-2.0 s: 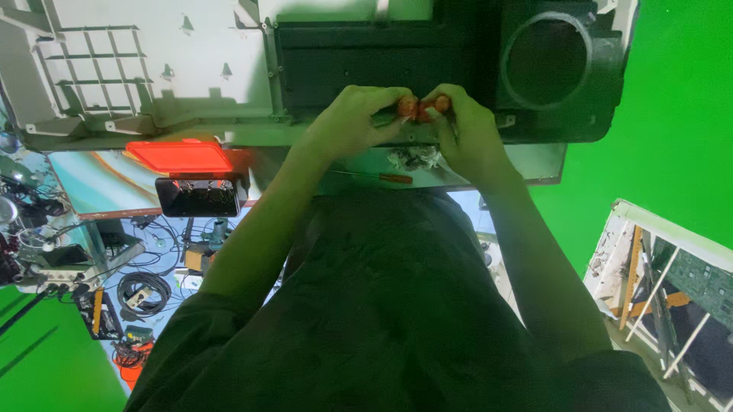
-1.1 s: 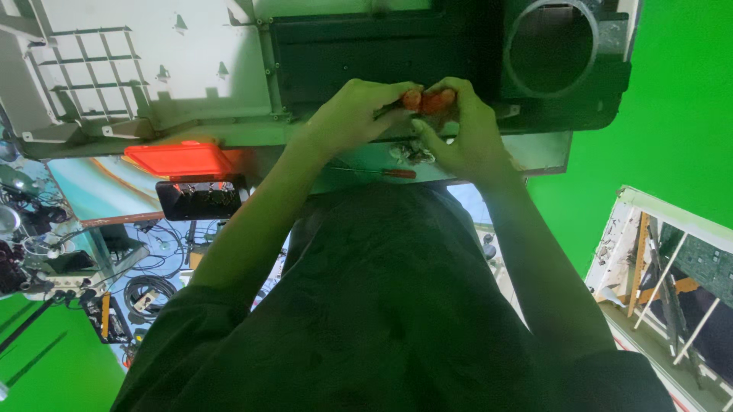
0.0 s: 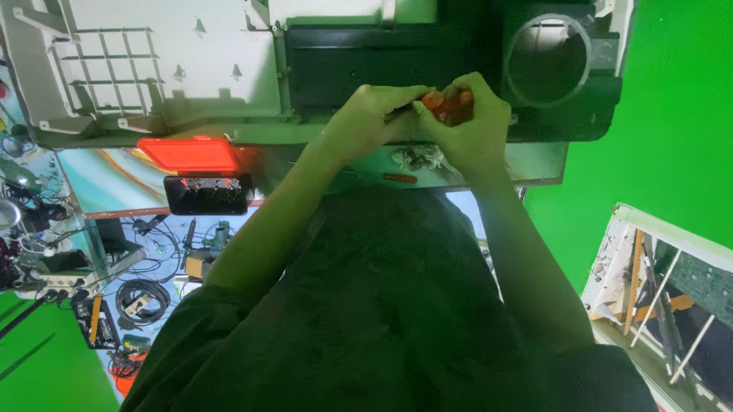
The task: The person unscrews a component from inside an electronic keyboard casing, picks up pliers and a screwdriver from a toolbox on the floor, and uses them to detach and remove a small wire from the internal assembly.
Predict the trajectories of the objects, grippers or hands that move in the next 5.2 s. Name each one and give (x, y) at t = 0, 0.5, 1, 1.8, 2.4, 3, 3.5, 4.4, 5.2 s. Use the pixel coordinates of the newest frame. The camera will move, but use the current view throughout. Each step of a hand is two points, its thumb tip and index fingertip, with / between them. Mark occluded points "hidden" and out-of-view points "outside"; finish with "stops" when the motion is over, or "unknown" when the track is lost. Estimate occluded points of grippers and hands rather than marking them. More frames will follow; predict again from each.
orange-handled needle-nose pliers: (446, 104) (457, 112) (463, 110) (439, 114) (402, 136) (393, 186) (349, 219) (303, 180) (297, 172)
long orange-handled screwdriver: (384, 176) (384, 176) (384, 176) (384, 176) (384, 176) (384, 176) (384, 176) (384, 176) (387, 191)
left hand: (419, 119)/(428, 87) (395, 109)/(400, 87) (391, 117)/(401, 110) (386, 135)/(400, 113) (362, 143)/(381, 120) (362, 201)/(375, 182) (331, 235)/(340, 220) (287, 209)/(292, 190) (296, 214)/(296, 202)
right hand: (419, 108)/(446, 96) (464, 114)/(493, 95) (477, 113)/(510, 82) (444, 132)/(484, 100) (379, 183)/(425, 131) (379, 237)/(398, 194) (355, 258)/(363, 222) (309, 210)/(308, 191) (392, 202)/(399, 193)

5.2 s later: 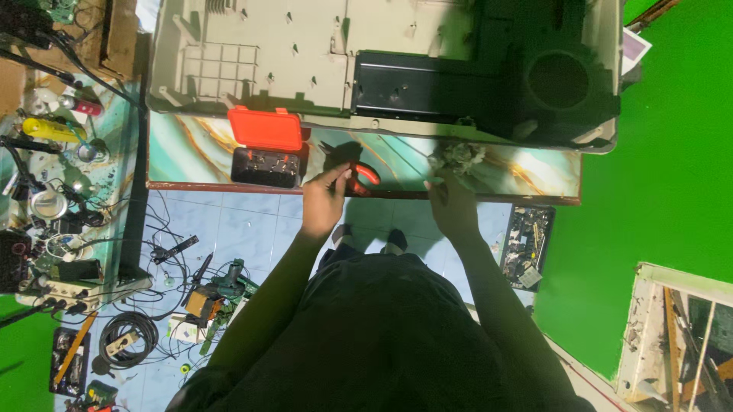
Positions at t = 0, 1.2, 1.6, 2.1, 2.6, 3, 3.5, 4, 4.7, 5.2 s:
long orange-handled screwdriver: (424, 176) (521, 119) (537, 95) (515, 118) (502, 131) (490, 140) (496, 134) (499, 121) (505, 99) (503, 88)
left hand: (346, 173)/(348, 163) (427, 118)/(429, 113) (446, 114)/(450, 108) (448, 119)/(451, 116) (449, 123)/(453, 117) (452, 122)/(454, 118) (447, 120)/(450, 122) stops
right hand: (428, 184)/(435, 179) (540, 125)/(534, 125) (556, 102)/(556, 97) (518, 130)/(522, 120) (504, 144)/(506, 136) (494, 157)/(500, 148) (497, 150)/(500, 138) (501, 134)/(505, 124) (502, 110)/(506, 100) (495, 94)/(502, 91)

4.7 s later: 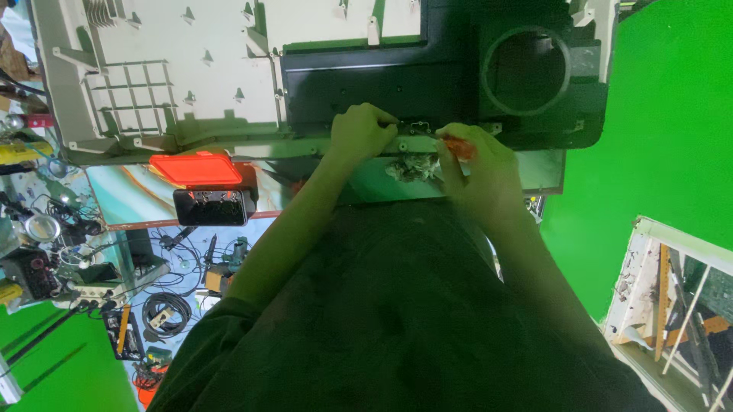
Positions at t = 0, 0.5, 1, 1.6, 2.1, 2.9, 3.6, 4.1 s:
long orange-handled screwdriver: (442, 140) (437, 129) (430, 128) (433, 129) (430, 128) (429, 130) (437, 130) (431, 120)
left hand: (394, 129)/(395, 122) (394, 131)/(396, 125) (391, 129)/(395, 123) (394, 129)/(395, 124) (395, 130)/(398, 124) (393, 129)/(397, 124) (397, 129)/(397, 123) (390, 108)/(400, 93)
right hand: (441, 150)/(447, 134) (430, 134)/(439, 124) (423, 133)/(432, 121) (428, 135)/(435, 125) (423, 132)/(431, 121) (424, 129)/(430, 122) (432, 131)/(438, 122) (423, 120)/(432, 110)

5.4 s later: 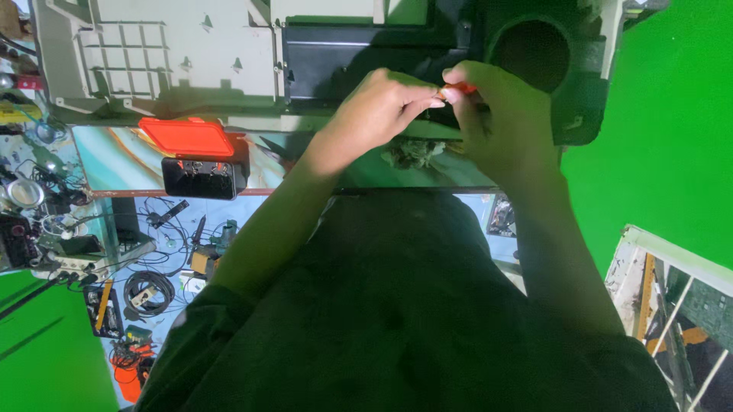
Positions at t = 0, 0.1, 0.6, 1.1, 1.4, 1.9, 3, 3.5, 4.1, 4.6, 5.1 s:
long orange-handled screwdriver: (449, 92) (448, 91) (436, 85) (434, 91) (434, 92) (435, 95) (423, 104) (413, 115) (428, 110) (431, 100) (428, 79)
left hand: (430, 106)/(435, 104) (437, 105)/(440, 106) (427, 102)/(436, 98) (421, 106)/(432, 102) (419, 103)/(428, 100) (421, 104)/(429, 104) (419, 119)/(427, 93) (391, 134)/(401, 119) (418, 126)/(428, 106) (430, 111)/(437, 96) (436, 93)/(439, 66)
right hand: (453, 88)/(458, 75) (459, 89)/(452, 68) (445, 83)/(440, 59) (434, 88)/(440, 83) (432, 96)/(439, 77) (428, 109)/(444, 69) (422, 110)/(423, 88) (407, 124)/(409, 101) (428, 121)/(433, 106) (432, 109)/(426, 80) (437, 89)/(430, 64)

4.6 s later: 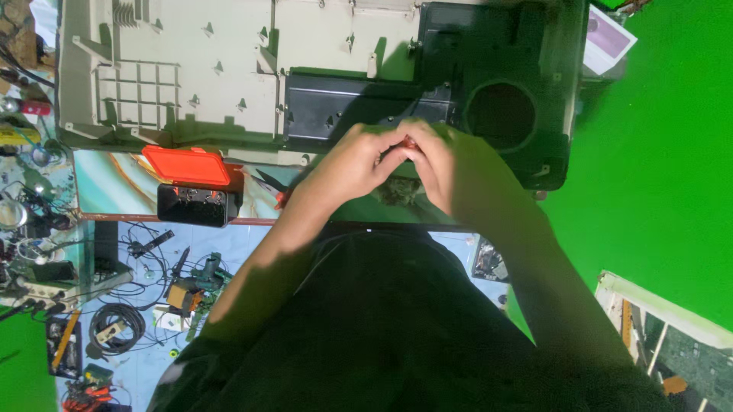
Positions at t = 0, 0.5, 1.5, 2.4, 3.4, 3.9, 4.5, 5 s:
long orange-handled screwdriver: (409, 143) (406, 126) (418, 127) (410, 134) (424, 130) (411, 131) (418, 126) (430, 122)
left hand: (408, 153)/(415, 140) (413, 138)/(415, 115) (418, 142)/(425, 136) (413, 145)/(417, 138) (420, 140)/(425, 141) (420, 136)/(425, 131) (421, 139)/(424, 131) (391, 133)/(386, 129)
right hand: (408, 150)/(403, 127) (413, 135)/(407, 114) (408, 124)/(429, 129) (407, 134)/(418, 134) (412, 126)/(433, 117) (422, 128)/(419, 113) (408, 124)/(422, 113) (464, 115)/(470, 107)

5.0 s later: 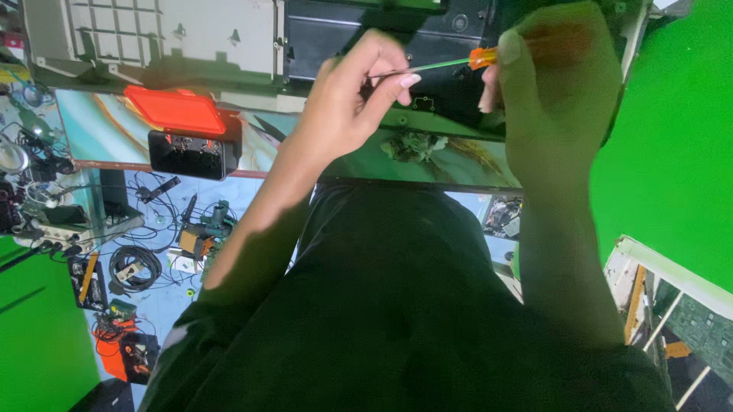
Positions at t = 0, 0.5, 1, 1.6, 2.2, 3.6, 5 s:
long orange-handled screwdriver: (458, 62) (429, 117) (380, 145) (233, 205) (171, 196) (165, 150) (158, 139)
left hand: (408, 76)/(402, 70) (291, 102)/(259, 70) (279, 139)/(298, 122) (195, 196)/(212, 188) (88, 191)/(113, 187) (156, 161)/(154, 125) (150, 142)/(153, 129)
right hand: (506, 52)/(514, 41) (505, 117)/(493, 122) (462, 148)/(456, 144) (268, 215)/(271, 204) (203, 207)/(206, 197) (176, 165)/(183, 163) (182, 158)/(192, 152)

